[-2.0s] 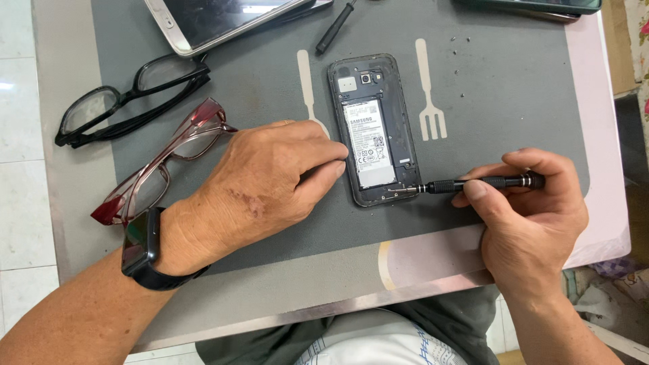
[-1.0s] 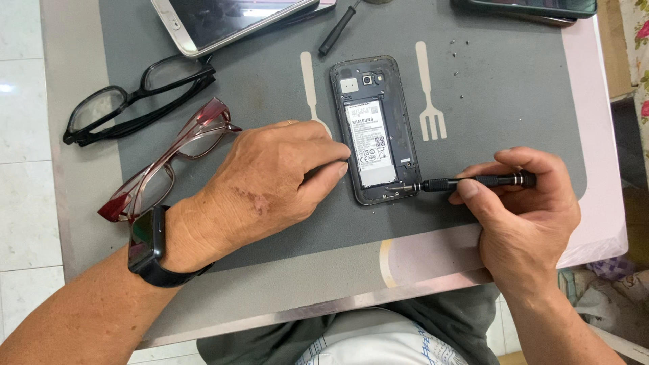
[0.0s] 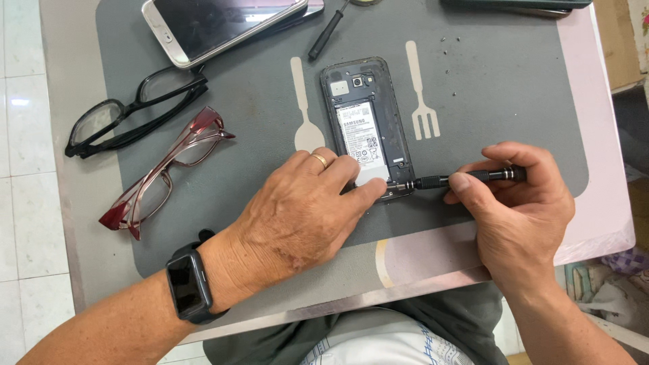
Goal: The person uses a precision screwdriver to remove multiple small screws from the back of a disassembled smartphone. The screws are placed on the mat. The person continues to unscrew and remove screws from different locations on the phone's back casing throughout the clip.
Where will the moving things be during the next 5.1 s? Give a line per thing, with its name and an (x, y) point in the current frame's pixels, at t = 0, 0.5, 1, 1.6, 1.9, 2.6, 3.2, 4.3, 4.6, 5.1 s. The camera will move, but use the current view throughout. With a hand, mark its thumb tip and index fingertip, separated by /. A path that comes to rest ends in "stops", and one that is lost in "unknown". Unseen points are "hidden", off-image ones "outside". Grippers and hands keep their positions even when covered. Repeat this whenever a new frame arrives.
black precision screwdriver with silver rings: (454, 179) (464, 182) (455, 184) (453, 186) (451, 193) hidden hidden hidden hidden hidden
left hand: (362, 195)/(373, 184) (366, 199)/(369, 184) (359, 197)/(364, 185) (361, 197)/(363, 183) (354, 196)/(358, 181) (337, 183)/(346, 168) (337, 177)/(342, 165) (328, 182)/(342, 156) stops
right hand: (456, 175)/(489, 156) (470, 177)/(505, 157) (456, 181)/(492, 159) (454, 182)/(491, 162) (442, 192)/(471, 173) (387, 191)/(389, 186) (384, 174)/(351, 157) (374, 184)/(353, 160) (377, 179)/(350, 159) (372, 173)/(365, 155)

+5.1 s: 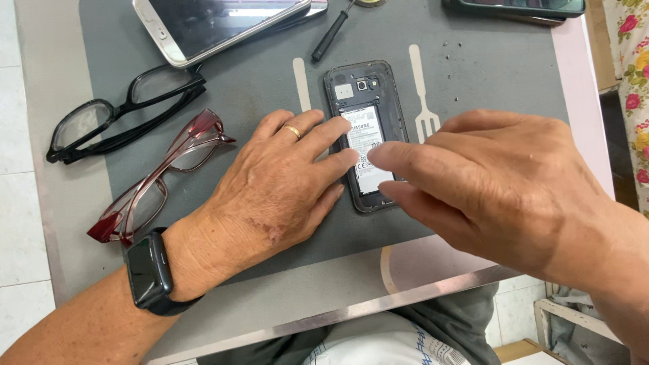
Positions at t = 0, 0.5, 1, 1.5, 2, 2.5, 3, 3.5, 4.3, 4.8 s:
black precision screwdriver with silver rings: hidden hidden (545, 53) (521, 40) (520, 33) (510, 28) (514, 26) (519, 52) (482, 168) (480, 168)
left hand: (334, 185)/(347, 159) (336, 184)/(349, 157) (344, 176)/(347, 139) (331, 185)/(341, 142) (338, 221)/(345, 131) (330, 221)/(341, 140) (332, 213)/(343, 136) (337, 188)/(336, 123) (336, 195)/(339, 130) (338, 194)/(340, 130)
right hand: (389, 177)/(384, 158) (409, 179)/(392, 169) (558, 24)/outside (538, 13)/outside (534, 9)/outside (526, 7)/outside (527, 5)/outside (550, 29)/(567, 38) (496, 155)/(516, 127) (494, 157)/(513, 127)

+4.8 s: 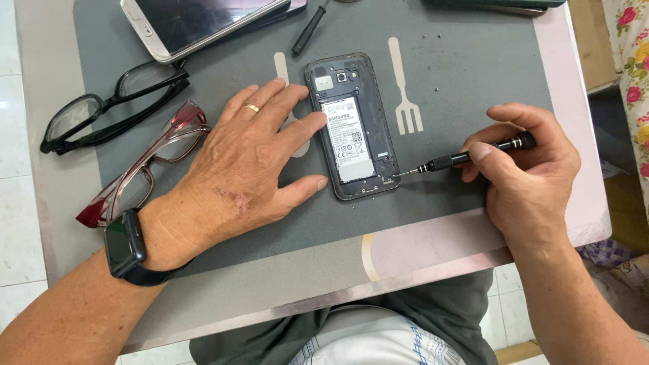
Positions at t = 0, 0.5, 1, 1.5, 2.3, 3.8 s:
black precision screwdriver with silver rings: (462, 157) (461, 157) (461, 158) (468, 162) hidden (419, 175)
right hand: (476, 145)/(494, 115) (474, 144)/(492, 115) (474, 147)/(491, 115) (479, 148)/(502, 127) (423, 186)/(393, 181) (396, 177)/(397, 143)

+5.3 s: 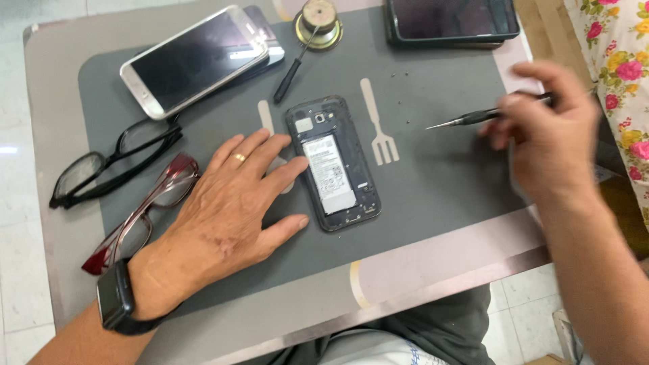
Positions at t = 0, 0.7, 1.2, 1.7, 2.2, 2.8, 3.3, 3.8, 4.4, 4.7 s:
black precision screwdriver with silver rings: (491, 114) (470, 116) (479, 113) (377, 94) (351, 101) (352, 103) (351, 103) (350, 103) (349, 103) (329, 90)
right hand: (501, 104)/(514, 71) (480, 105)/(490, 83) (491, 101)/(502, 84) (383, 77)/(387, 55) (355, 82)/(361, 69) (357, 83)/(361, 71) (356, 85)/(360, 74) (354, 90)/(360, 73) (352, 93)/(357, 68) (332, 82)/(314, 48)

